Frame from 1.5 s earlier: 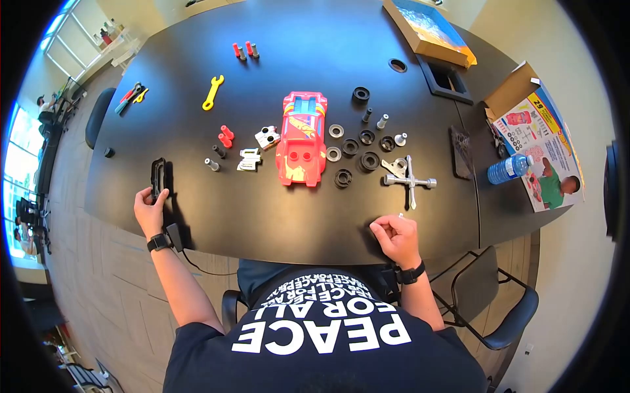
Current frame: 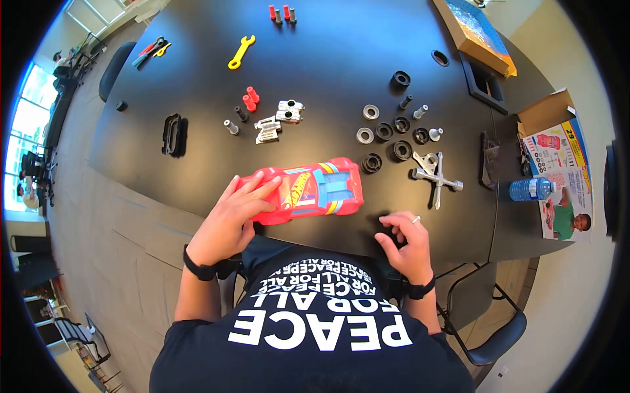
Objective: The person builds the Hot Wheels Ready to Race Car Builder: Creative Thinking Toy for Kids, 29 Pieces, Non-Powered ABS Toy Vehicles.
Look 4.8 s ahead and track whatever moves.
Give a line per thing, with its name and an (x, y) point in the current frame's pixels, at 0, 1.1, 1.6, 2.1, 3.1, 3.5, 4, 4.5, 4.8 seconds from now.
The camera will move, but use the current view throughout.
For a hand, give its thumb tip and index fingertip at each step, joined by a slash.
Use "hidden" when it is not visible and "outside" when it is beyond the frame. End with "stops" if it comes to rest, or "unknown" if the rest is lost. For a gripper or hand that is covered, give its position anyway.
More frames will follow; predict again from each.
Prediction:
red toy car body: (300, 192) (307, 197) (307, 197) (309, 195) (311, 194) (336, 200) (346, 203) (343, 200) (340, 198)
chrome exhaust pipe piece: (267, 130) (284, 161) (344, 214) (344, 197) (350, 194) hidden hidden hidden hidden
chrome engine block with two holes: (289, 111) (289, 111) (289, 111) (289, 111) (289, 111) (289, 111) (294, 117) (277, 137) (282, 146)
left hand: (246, 221)/(268, 205) (294, 169)/(288, 134) (357, 249)/(351, 170) (325, 222)/(330, 168) (329, 216)/(334, 164) (340, 225)/(356, 158) (288, 128)/(298, 106) (281, 148)/(267, 113) (284, 155)/(291, 132)
right hand: (377, 237)/(383, 219) (368, 233)/(379, 209) (345, 225)/(353, 192) (355, 201)/(353, 190) (342, 215)/(350, 182) (340, 222)/(349, 186) (350, 223)/(362, 194) (350, 221)/(362, 192) (350, 219)/(362, 189)

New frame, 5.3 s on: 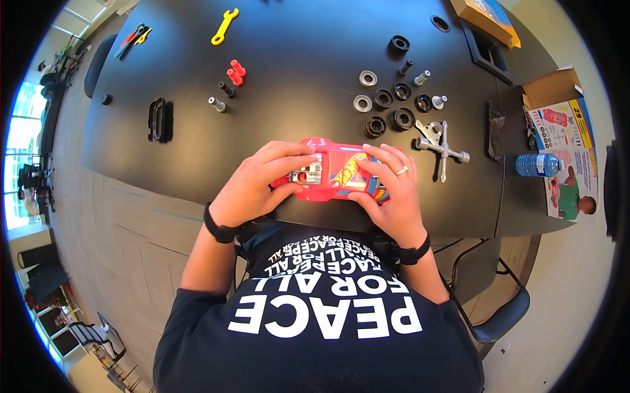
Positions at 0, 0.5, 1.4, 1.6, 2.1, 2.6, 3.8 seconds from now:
red toy car body: (333, 171) (337, 170) (346, 169) stops
chrome engine block with two holes: (307, 173) (314, 165) (319, 166) stops
red plastic screw: (234, 77) (234, 77) (234, 77) (236, 76) (276, 100) (305, 140) (317, 153)
left hand: (297, 185)/(312, 160) (308, 180)/(314, 145) (234, 92)/(228, 63) (237, 83)/(238, 62) (257, 107)/(257, 93) (299, 141)/(311, 132) (316, 184)/(303, 152)

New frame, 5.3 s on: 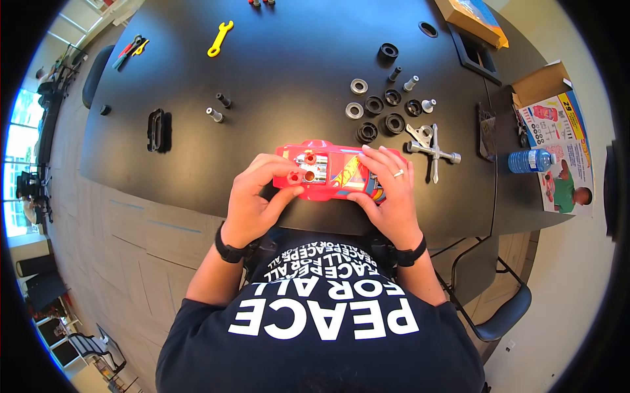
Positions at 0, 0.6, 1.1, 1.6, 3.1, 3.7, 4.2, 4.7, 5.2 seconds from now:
red toy car body: (339, 172) (339, 171) (343, 172) (337, 174) (328, 186) (324, 184) stops
chrome exhaust pipe piece: hidden hidden (384, 176) (382, 176) (372, 192) (370, 195) (371, 195) hidden hidden
chrome engine block with two holes: (313, 168) (315, 167) (315, 168) (313, 171) (301, 178) stops
red plastic screw: (295, 178) (308, 175) (309, 176) (311, 179) (303, 184) (305, 183) (307, 185) hidden hidden
gray cross wrench: (435, 153) (435, 153) (435, 154) (453, 148) (311, 158) (306, 163) (305, 165) (304, 181) (310, 180)
left hand: (295, 185)/(297, 173) (313, 180)/(304, 172) (312, 185)/(302, 166) (306, 189)/(289, 163) (262, 155)/(254, 120) (297, 199)/(299, 154) (298, 199)/(301, 156) (314, 206)/(308, 152) (312, 209)/(309, 152)
right hand: (347, 193)/(361, 155) (348, 192)/(361, 153) (449, 157)/(458, 153) (466, 159)/(468, 160) (333, 137)/(342, 128) (307, 157)/(322, 141) (317, 158)/(320, 145) (335, 180)/(324, 167) (326, 174)/(328, 155)

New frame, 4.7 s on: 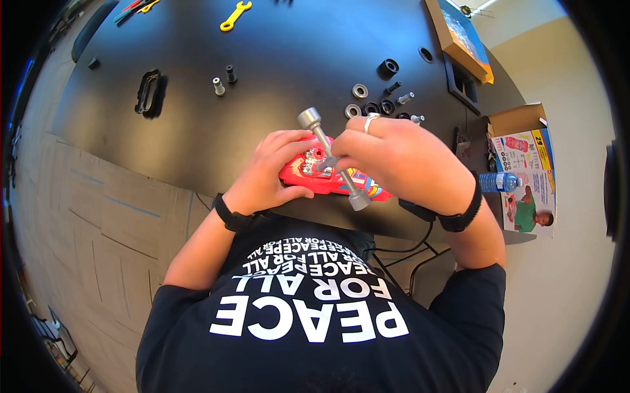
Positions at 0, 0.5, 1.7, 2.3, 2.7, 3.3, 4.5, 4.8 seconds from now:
red toy car body: (333, 174) (328, 172) (329, 158) (345, 158) (324, 160) (315, 161) (321, 169) (312, 161)
chrome exhaust pipe piece: hidden hidden (369, 164) (380, 164) (359, 165) (350, 159) (355, 153) (347, 149)
chrome engine block with two holes: (315, 163) (314, 163) (304, 151) hidden hidden hidden (275, 172) (268, 151)
red plastic screw: (319, 153) (319, 153) (301, 144) hidden hidden hidden hidden hidden
gray cross wrench: (333, 159) (333, 162) (428, 153) (432, 189) stops
black toy tire: (370, 109) (370, 109) (370, 109) (370, 109) (370, 109) (372, 112) (347, 183) (341, 182)
left hand: (308, 195)/(314, 140) (304, 198)/(314, 141) (287, 187)/(297, 131) (322, 186)/(349, 151) (291, 198)/(318, 156) (284, 195)/(308, 149) (279, 208)/(296, 150) (272, 202)/(290, 148)
right hand: (354, 165)/(349, 151) (342, 160)/(348, 142) (438, 156)/(439, 156) (441, 191)/(441, 195) (439, 190)/(443, 193) (375, 126)/(379, 109) (375, 124)/(383, 107) (344, 117)/(352, 99)

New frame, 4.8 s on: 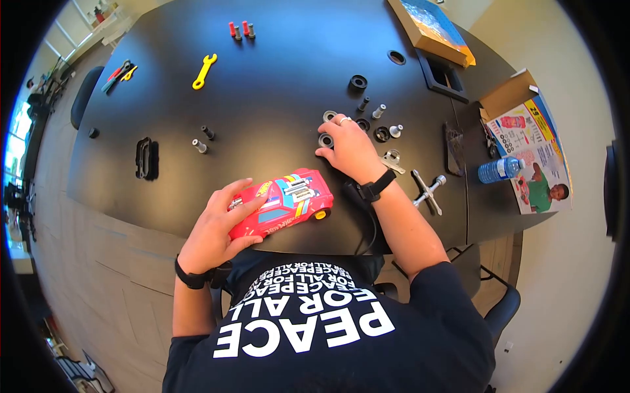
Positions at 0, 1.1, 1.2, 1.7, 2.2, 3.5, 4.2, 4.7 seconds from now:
red toy car body: (275, 205) (269, 199) (269, 200) (269, 199) (269, 200) (268, 197) (258, 196) (256, 197)
chrome engine block with two holes: (235, 203) (226, 203) (226, 205) (226, 203) (225, 203) (219, 200) (221, 187) (219, 188)
black toy tire: (321, 213) (318, 181) (317, 180) (315, 184) (318, 181) (315, 186) (311, 195) (311, 194)
silver wheel rim: (326, 141) (330, 183) (327, 184) (316, 185) (318, 180) (314, 186) (312, 194) (312, 192)
left hand: (259, 242)/(264, 193) (251, 206)/(254, 180) (252, 207)/(255, 180) (253, 206)/(256, 179) (253, 206)/(256, 180) (287, 207)/(285, 175) (308, 205)/(298, 180) (313, 200)/(297, 178)
right hand: (320, 147)/(322, 127) (332, 177)/(325, 163) (331, 177)/(324, 166) (319, 171)/(310, 169) (327, 171)/(319, 162) (310, 200)/(318, 172) (320, 202)/(306, 182) (309, 202)/(307, 176)

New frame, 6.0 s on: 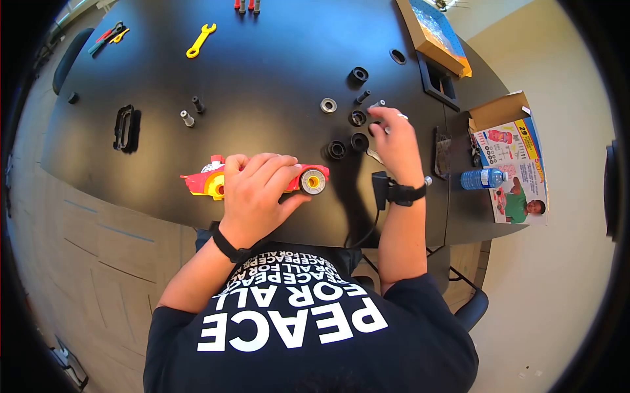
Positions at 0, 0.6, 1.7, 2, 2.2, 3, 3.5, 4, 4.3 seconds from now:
gray cross wrench: (426, 182) (426, 182) (426, 182) (426, 182) (427, 179) (429, 169) (328, 173) (313, 173) (321, 164)
silver plastic screw: (379, 103) (379, 103) (344, 166) (315, 178) (321, 179) (316, 177) hidden hidden hidden
left hand: (302, 192)/(297, 168) (296, 184)/(297, 168) stops
right hand: (372, 123)/(372, 110) (393, 131)/(399, 116) (346, 169)/(336, 149) (327, 178)/(309, 160) (360, 177)/(344, 137) (438, 173)/(440, 166) (367, 166)/(357, 160) (326, 168)/(355, 155) (341, 167)/(369, 151)

